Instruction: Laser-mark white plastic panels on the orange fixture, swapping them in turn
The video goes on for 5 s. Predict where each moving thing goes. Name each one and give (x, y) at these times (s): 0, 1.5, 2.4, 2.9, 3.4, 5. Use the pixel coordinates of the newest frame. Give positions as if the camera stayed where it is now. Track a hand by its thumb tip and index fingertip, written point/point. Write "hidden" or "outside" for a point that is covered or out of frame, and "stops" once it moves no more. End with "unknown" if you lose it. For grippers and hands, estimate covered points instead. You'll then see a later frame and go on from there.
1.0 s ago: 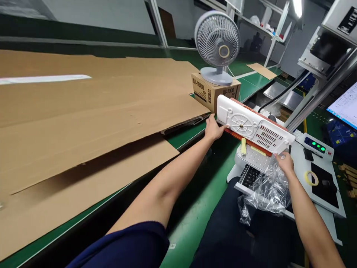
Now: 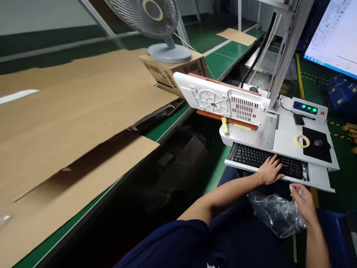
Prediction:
clear plastic bag: (278, 213) (266, 181) (272, 189) (270, 181) (284, 183) (260, 128)
left hand: (284, 176)/(282, 165) (254, 169)/(257, 173) (272, 191)/(270, 177) (267, 189)/(268, 181) (267, 195)/(264, 182) (197, 93)/(181, 83)
right hand: (290, 185)/(290, 187) (279, 170)/(288, 161) (275, 182)/(280, 170) (269, 171)/(276, 164) (289, 171)/(283, 168) (255, 115)/(263, 114)

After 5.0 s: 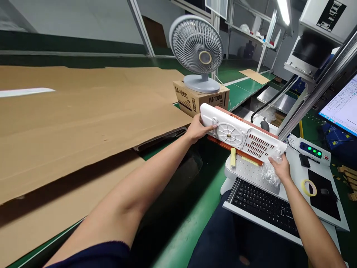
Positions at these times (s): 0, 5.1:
white vented plastic panel: (242, 136) outside

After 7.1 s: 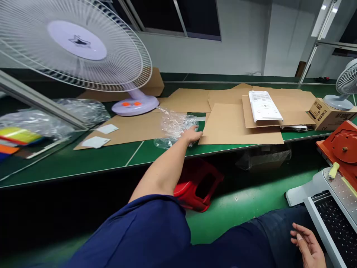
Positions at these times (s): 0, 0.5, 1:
clear plastic bag: (206, 137) (196, 116) (198, 123)
right hand: (301, 232)/(296, 227) (305, 236)/(300, 232) (305, 239)/(301, 234)

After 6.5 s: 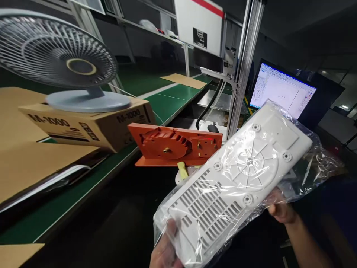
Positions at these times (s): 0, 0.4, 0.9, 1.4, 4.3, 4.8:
white vented plastic panel: (234, 182) (242, 190) (252, 192) (260, 147) (240, 218) (234, 223)
left hand: (176, 218)/(192, 202) (180, 220)/(188, 207) (194, 215)/(202, 203) (212, 198)/(227, 187) (151, 211)/(140, 208) (142, 213)/(136, 211)
right hand: (269, 211)/(255, 191) (309, 157)/(298, 155) unknown

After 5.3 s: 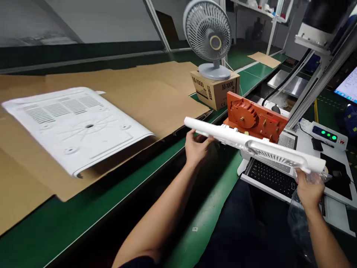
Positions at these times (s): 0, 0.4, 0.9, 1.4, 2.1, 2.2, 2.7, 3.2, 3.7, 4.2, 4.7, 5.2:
white vented plastic panel: (254, 147) (252, 125) (258, 119) (257, 119) (253, 120) stops
clear plastic bag: (304, 216) (289, 193) (287, 183) (294, 196) (309, 219) (308, 234) (310, 241) (296, 222) (310, 218) (293, 213) (275, 211) (279, 212)
right hand: (297, 167)/(301, 169) (280, 142)/(283, 147) (282, 137)/(285, 140) unknown

